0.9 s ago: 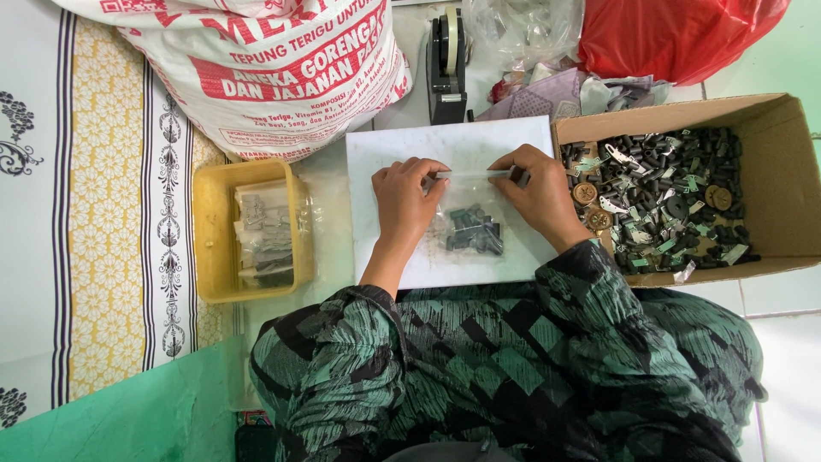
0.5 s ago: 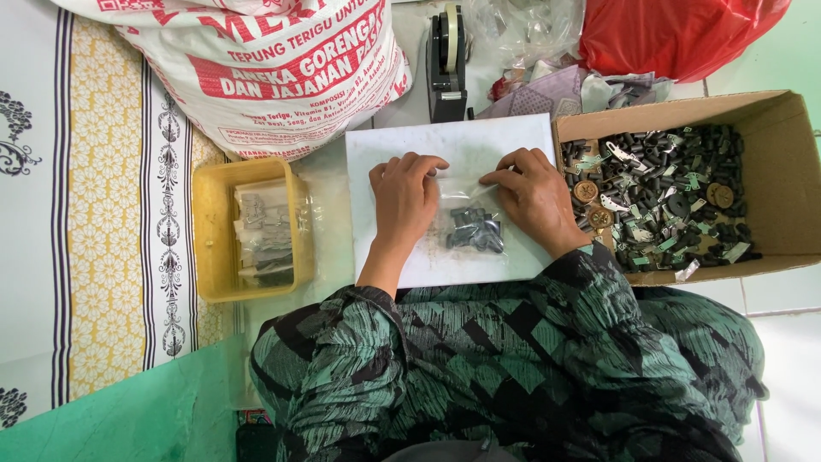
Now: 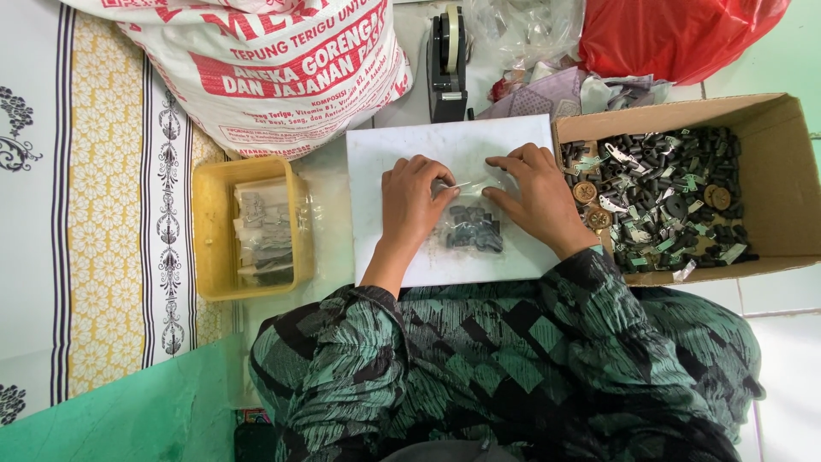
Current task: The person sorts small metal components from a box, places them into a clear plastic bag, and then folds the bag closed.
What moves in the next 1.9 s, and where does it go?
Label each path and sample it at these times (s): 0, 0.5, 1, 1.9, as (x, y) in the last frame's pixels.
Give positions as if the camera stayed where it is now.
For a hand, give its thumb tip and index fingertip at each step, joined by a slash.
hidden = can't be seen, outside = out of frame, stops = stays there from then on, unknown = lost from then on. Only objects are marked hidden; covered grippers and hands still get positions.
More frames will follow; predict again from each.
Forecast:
left hand: (453, 190)/(448, 183) (455, 190)/(460, 181) (465, 233)/(470, 210) (463, 233)/(471, 226)
right hand: (489, 190)/(492, 165) (495, 199)/(497, 186) (500, 207)/(491, 206) (486, 108)/(491, 97)

